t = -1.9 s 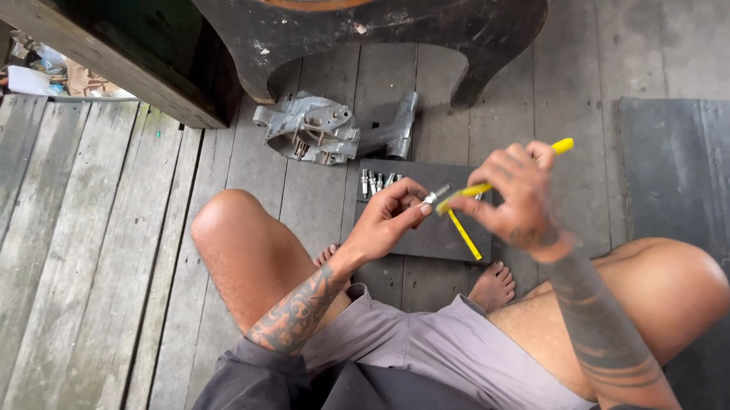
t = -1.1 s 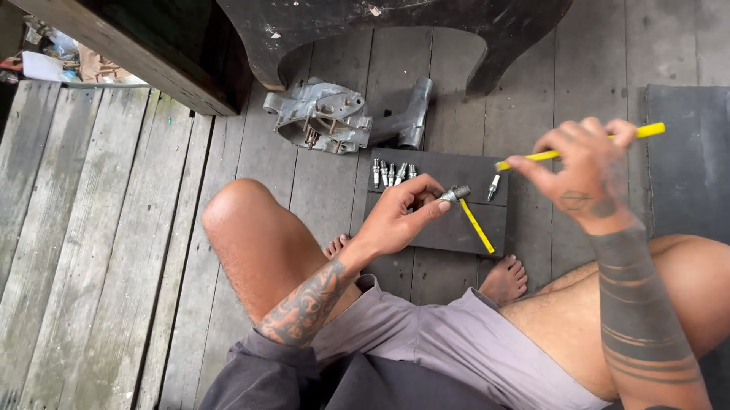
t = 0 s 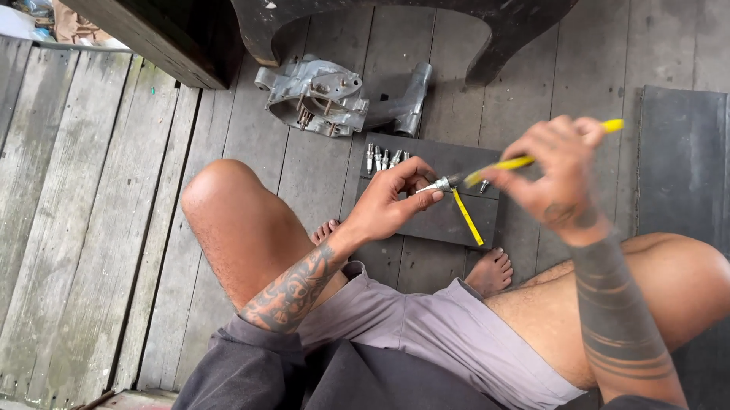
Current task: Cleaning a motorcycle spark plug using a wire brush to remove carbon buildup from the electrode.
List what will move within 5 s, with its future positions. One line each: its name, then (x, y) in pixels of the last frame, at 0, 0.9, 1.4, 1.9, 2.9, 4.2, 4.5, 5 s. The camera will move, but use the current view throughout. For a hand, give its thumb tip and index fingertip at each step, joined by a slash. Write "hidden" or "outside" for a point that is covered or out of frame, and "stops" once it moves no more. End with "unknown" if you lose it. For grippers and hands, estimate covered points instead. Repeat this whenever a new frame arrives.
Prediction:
spark plug: (441, 183) (442, 175) (443, 173) (443, 181) (435, 154) (438, 168) (435, 168) (429, 173)
yellow-handled wire brush: (543, 154) (568, 137) (530, 150) (523, 156) (527, 146) (521, 145) (520, 151) (511, 163)
left hand: (437, 198)/(434, 187) (437, 188)/(437, 177) (437, 186)/(439, 175) (433, 186)/(444, 189) (419, 150)/(425, 176) (426, 164)/(438, 188) (422, 165)/(434, 189) (415, 169)/(431, 192)
right hand: (473, 177)/(502, 167) (498, 151)/(530, 150) (475, 162)/(499, 160) (468, 174)/(491, 170) (465, 166)/(491, 159) (472, 147)/(491, 149) (469, 150)/(491, 151) (460, 167)/(488, 162)

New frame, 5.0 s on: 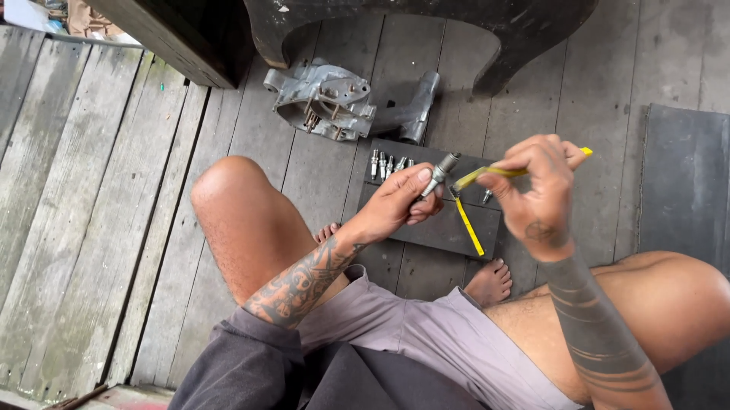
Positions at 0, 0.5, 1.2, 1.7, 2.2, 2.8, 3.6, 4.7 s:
spark plug: (439, 175) (445, 186) (441, 186) (444, 188) (445, 190) (441, 190) (446, 188) (447, 200)
yellow-handled wire brush: (521, 170) (518, 167) (518, 167) (523, 168) (545, 155) (544, 164) (546, 166) (523, 177)
left hand: (425, 171)/(440, 194) (435, 178)/(438, 207) (429, 178)/(440, 205) (430, 183)/(441, 208) (432, 185)/(439, 211) (427, 188)/(435, 210) (439, 203)/(436, 196) (440, 208)/(438, 205)
right hand: (472, 170)/(498, 168) (471, 172)/(495, 170) (470, 170)/(493, 171) (486, 171)/(500, 174) (505, 152)/(519, 158) (506, 158)/(519, 167) (502, 170)/(516, 171) (478, 189)/(499, 189)

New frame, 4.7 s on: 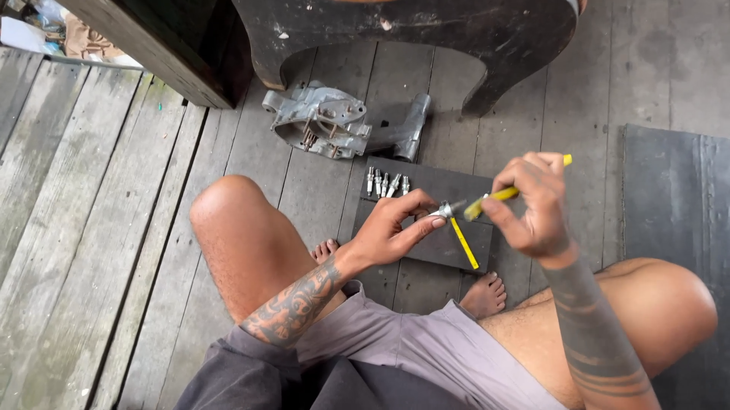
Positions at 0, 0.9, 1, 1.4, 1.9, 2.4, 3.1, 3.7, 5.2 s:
spark plug: (445, 211) (451, 224) (452, 220) (448, 222) (446, 226) (445, 226) (443, 235) (445, 246) (440, 239)
yellow-handled wire brush: (517, 188) (520, 200) (530, 186) (535, 183) (505, 202) (532, 187) (512, 208) (521, 199) (523, 191)
left hand: (439, 219)/(436, 216) (442, 231)/(440, 228) (443, 227)/(443, 228) (440, 228)/(436, 229) (435, 225)/(426, 235) (436, 220)/(425, 234) (436, 227)/(423, 242) (438, 237)/(426, 250) (434, 227)/(421, 243)
right hand: (475, 200)/(494, 200) (471, 226)/(501, 219) (486, 200)/(513, 199) (490, 200)/(522, 199) (457, 229)/(491, 221) (483, 206)/(514, 205) (463, 231)/(497, 226) (470, 219)/(506, 215) (471, 209)/(509, 207)

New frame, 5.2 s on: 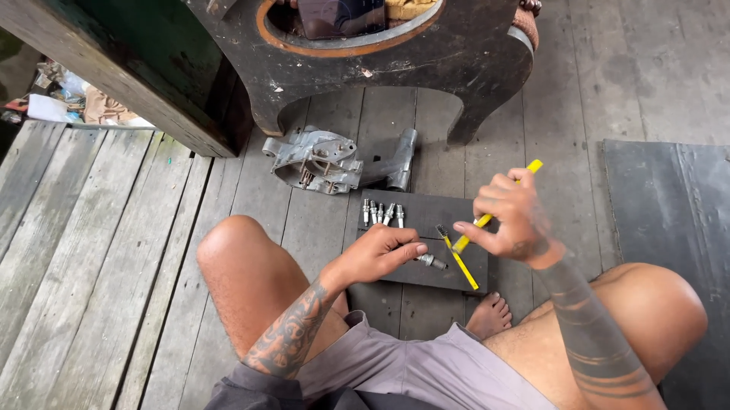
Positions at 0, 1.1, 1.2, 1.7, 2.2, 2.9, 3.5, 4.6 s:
spark plug: (425, 259) (427, 274) (429, 266) (423, 263) (416, 254) (420, 246) (429, 247) (431, 244)
yellow-handled wire brush: (496, 207) (470, 245) (477, 229) (471, 234) (475, 213) (488, 198) stops
left hand: (419, 247)/(408, 263) (427, 258)/(405, 276) (428, 250)/(409, 270) (419, 250)/(402, 270) (411, 240)/(398, 260) (414, 232)/(403, 253) (424, 228)/(408, 255) (426, 231)/(415, 252)
right hand: (451, 227)/(486, 223) (428, 264)/(466, 257) (435, 246)/(471, 243) (431, 238)/(467, 248) (439, 207)/(470, 226) (449, 190)/(478, 212) (445, 195)/(473, 210) (450, 199)/(475, 215)

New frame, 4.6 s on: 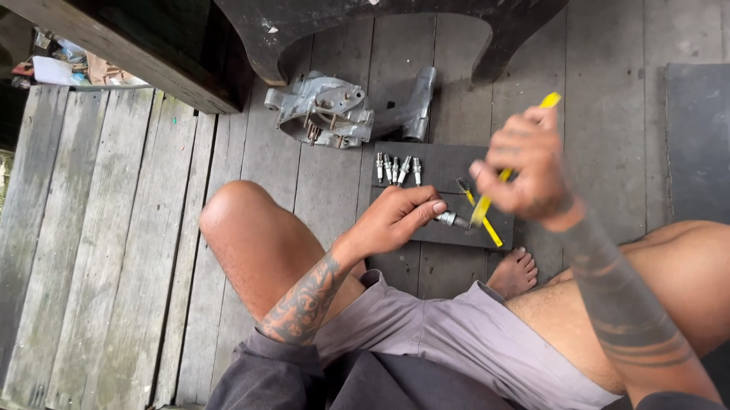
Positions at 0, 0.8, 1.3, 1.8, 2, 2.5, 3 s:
spark plug: (446, 218) (450, 209) (438, 192) (444, 200) (435, 199) (455, 191) (453, 199)
yellow-handled wire brush: (512, 163) (526, 153) (522, 165) (512, 164) (556, 145) (514, 172) (554, 144)
left hand: (440, 203)/(427, 226) (440, 204)/(438, 212) (445, 201)/(452, 183) (438, 202)/(440, 181) (429, 188)/(443, 175) (444, 209)/(463, 176) (447, 215)/(464, 175)
right hand: (469, 163)/(499, 181) (482, 148)/(506, 168) (501, 133)/(521, 176) (467, 155)/(493, 181) (517, 127)/(536, 158) (462, 158)/(490, 189) (508, 120)/(525, 158)

